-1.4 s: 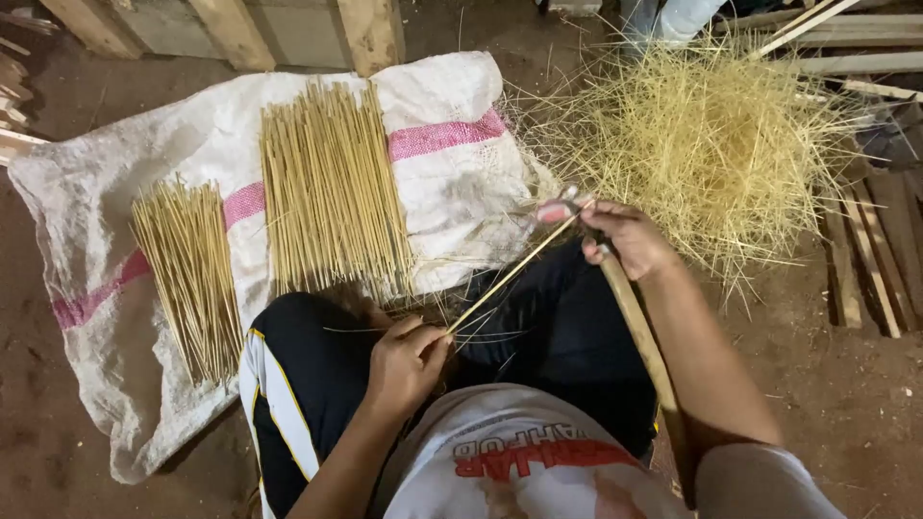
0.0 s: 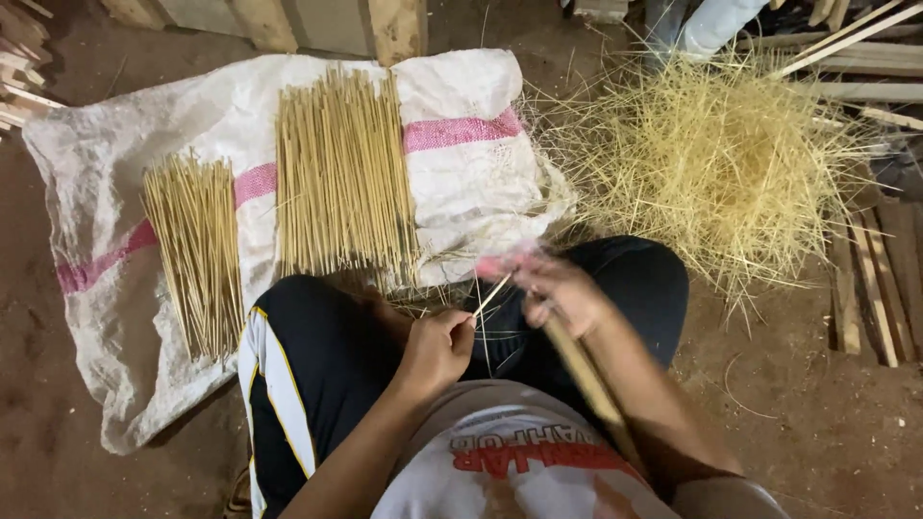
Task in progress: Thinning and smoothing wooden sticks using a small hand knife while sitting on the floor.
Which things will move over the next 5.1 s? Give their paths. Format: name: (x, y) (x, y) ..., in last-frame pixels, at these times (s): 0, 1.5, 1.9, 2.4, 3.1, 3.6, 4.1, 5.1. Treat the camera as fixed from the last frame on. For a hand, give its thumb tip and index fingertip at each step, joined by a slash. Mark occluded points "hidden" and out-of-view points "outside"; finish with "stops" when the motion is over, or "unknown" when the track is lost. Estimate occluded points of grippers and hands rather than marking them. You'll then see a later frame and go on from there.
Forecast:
knife with long wooden handle: (580, 366) (601, 349) (618, 350) (590, 357) (633, 334) (620, 344) (603, 359) (592, 360)
thin bamboo stick: (464, 323) (474, 284) (472, 307) (478, 301) (496, 298) (484, 310) (481, 307) (473, 313)
left hand: (474, 325)/(474, 319) (460, 320)/(448, 280) (474, 321)/(472, 313) (466, 320)/(467, 320) (466, 335)/(473, 325) (462, 340)/(472, 329) (457, 339)/(471, 320) (447, 343)/(465, 327)
right hand: (517, 270)/(513, 264) (554, 242)/(556, 242) (567, 229)/(564, 226) (526, 259)/(524, 258) (594, 219)/(589, 212) (569, 233)/(568, 231) (543, 254)/(540, 250) (527, 265)/(526, 262)

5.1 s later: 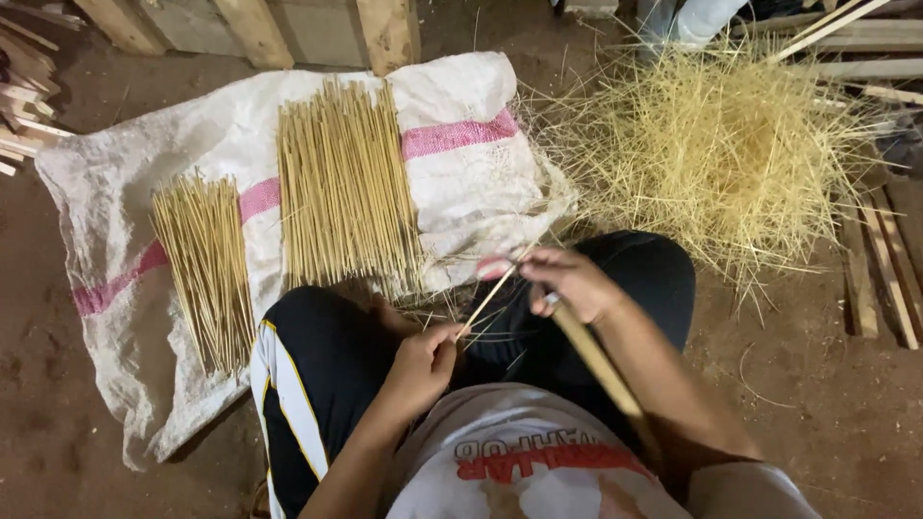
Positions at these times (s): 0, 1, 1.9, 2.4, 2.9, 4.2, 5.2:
knife with long wooden handle: (594, 360) (593, 348) (611, 349) (560, 386) (660, 326) (648, 323) (368, 306)
thin bamboo stick: (473, 317) (419, 362) (488, 304) (469, 313) (506, 290) (452, 304) (220, 290)
left hand: (449, 348)/(466, 331) (462, 321)/(467, 319) (471, 331)/(487, 324) (460, 327)/(466, 348) (447, 354)/(455, 350) (388, 366)/(392, 362) (231, 313)/(235, 304)
right hand: (526, 268)/(525, 265) (542, 248)/(539, 241) (568, 249)/(570, 242) (488, 310)/(479, 304) (624, 193)/(621, 192) (613, 202)/(604, 192) (250, 260)/(248, 251)

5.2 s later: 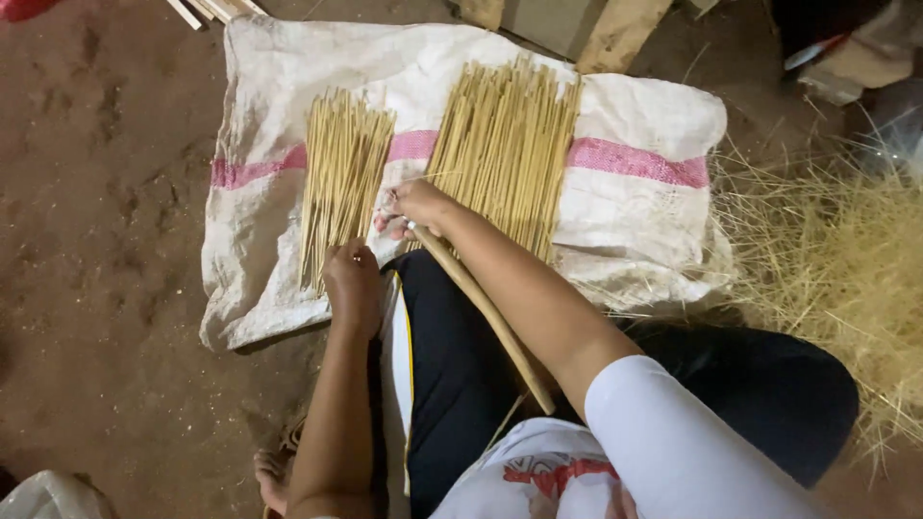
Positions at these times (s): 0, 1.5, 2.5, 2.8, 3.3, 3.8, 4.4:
knife with long wooden handle: (476, 294) (651, 328) (737, 468) (711, 461) (728, 454) (784, 505) (819, 517)
thin bamboo stick: hidden hidden hidden hidden (582, 295) (659, 357) (695, 365)
left hand: (362, 253)/(366, 246) (700, 334)/(676, 330) (496, 220)/(491, 227) (490, 231)/(481, 227) (585, 270)/(591, 263) (623, 365)/(621, 362) (642, 377)/(649, 374)
right hand: (389, 207)/(387, 196) (730, 342)/(702, 342) (720, 343)/(685, 336) (678, 338)/(677, 347) (707, 344)/(704, 313) (785, 365)/(777, 347) (833, 369)/(850, 389)

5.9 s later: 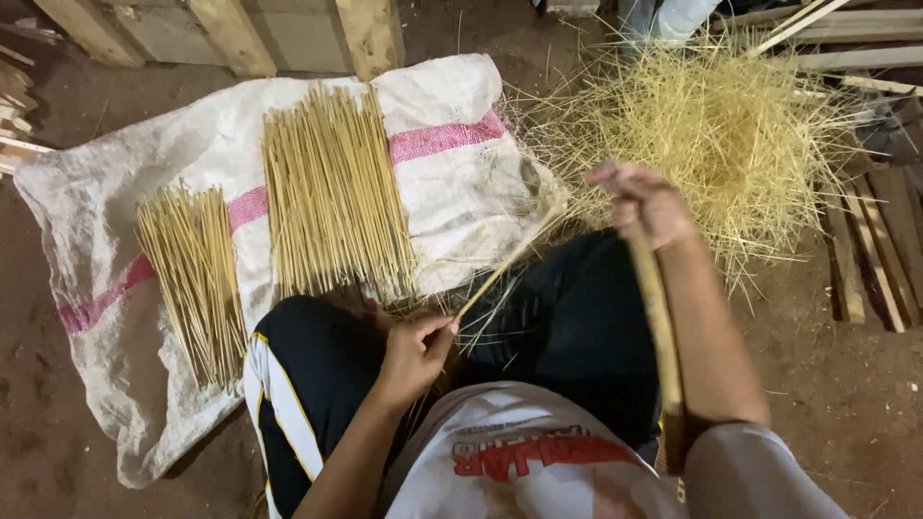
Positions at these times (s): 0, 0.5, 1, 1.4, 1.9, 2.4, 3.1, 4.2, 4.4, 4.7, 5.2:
knife with long wooden handle: (656, 311) (626, 329) (599, 348) (553, 376) (617, 345) (562, 372) (596, 349) (578, 358) (625, 329) (556, 365) (564, 366)
thin bamboo stick: (490, 281) (498, 286) (487, 295) (485, 295) (478, 304) (480, 298) (484, 293) (478, 290) (472, 294) (448, 304) (452, 314)
left hand: (453, 327)/(459, 318) (465, 331)/(474, 320) (461, 327)/(469, 321) (466, 321)/(467, 315) (463, 332)/(461, 321) (463, 327)/(465, 321) (461, 323)/(460, 317) (456, 319)/(454, 314) (445, 325)/(442, 319) (450, 308)/(449, 304) (466, 310)/(474, 294)
right hand: (620, 172)/(609, 176) (564, 216)/(552, 207) (530, 250)/(517, 240) (481, 302)/(484, 300) (558, 226)/(562, 224) (487, 296)/(475, 289) (523, 259)/(521, 244) (498, 264)/(486, 256) (573, 214)/(579, 210) (481, 283)/(487, 279) (492, 283)/(496, 279)

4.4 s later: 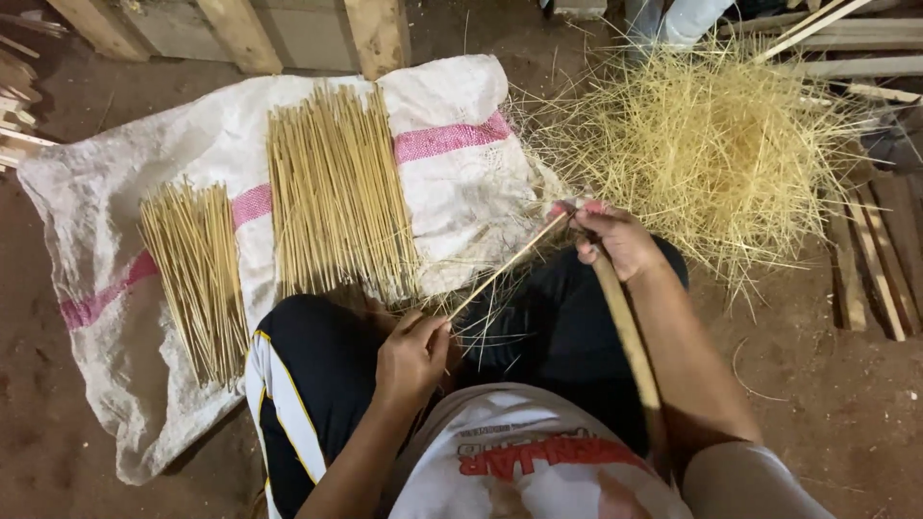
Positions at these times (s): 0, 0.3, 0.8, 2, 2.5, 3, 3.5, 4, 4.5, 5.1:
knife with long wooden handle: (627, 332) (558, 367) (566, 369) (626, 343) (629, 343) (599, 365) (596, 356) (609, 350) (614, 344) (627, 344)
thin bamboo stick: (475, 296) (451, 305) (454, 315) (478, 265) (506, 263) (487, 299) (478, 310) (475, 317) (478, 320) (484, 315)
left hand: (447, 326)/(444, 319) (453, 309)/(451, 305) (468, 311)/(476, 295) (414, 259)/(426, 230) (384, 298)/(371, 277) (477, 317)/(481, 309) (471, 326)/(474, 321) (471, 330)/(476, 324) (471, 340)/(480, 333) (473, 341)/(485, 325)
right hand: (577, 216)/(583, 212) (484, 284)/(489, 280) (494, 284)/(498, 281) (627, 205)/(570, 222) (586, 226)/(595, 227) (525, 256)/(516, 254) (524, 251)/(514, 247) (547, 234)/(545, 230) (550, 227)/(556, 224) (565, 227)/(571, 227)

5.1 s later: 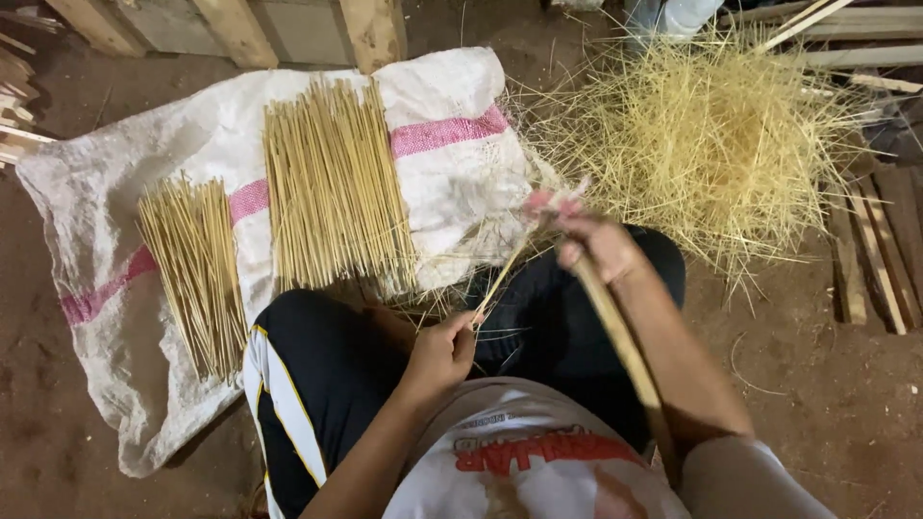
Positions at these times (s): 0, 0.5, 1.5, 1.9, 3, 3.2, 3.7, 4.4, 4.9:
knife with long wooden handle: (622, 337) (599, 360) (553, 373) (549, 376) (580, 356) (575, 357) (614, 344) (609, 352) (567, 375)
thin bamboo stick: (479, 308) (480, 310) (446, 329) (431, 343) (424, 344) (432, 330) (484, 280) (489, 261) (488, 288)
left hand: (469, 334)/(480, 318) (465, 335)/(485, 322) (465, 320)/(470, 318) (464, 311)/(464, 313) (484, 298)/(476, 287) (494, 276)/(494, 275) (387, 230)/(359, 191) (467, 254)/(473, 244) (477, 306)/(482, 302)
right hand: (561, 220)/(567, 220) (519, 246)/(518, 241) (487, 300)/(484, 295) (482, 285)/(485, 277) (518, 259)/(519, 258) (513, 265)/(516, 265) (567, 239)/(570, 234) (599, 205)/(537, 215) (493, 286)/(478, 272)

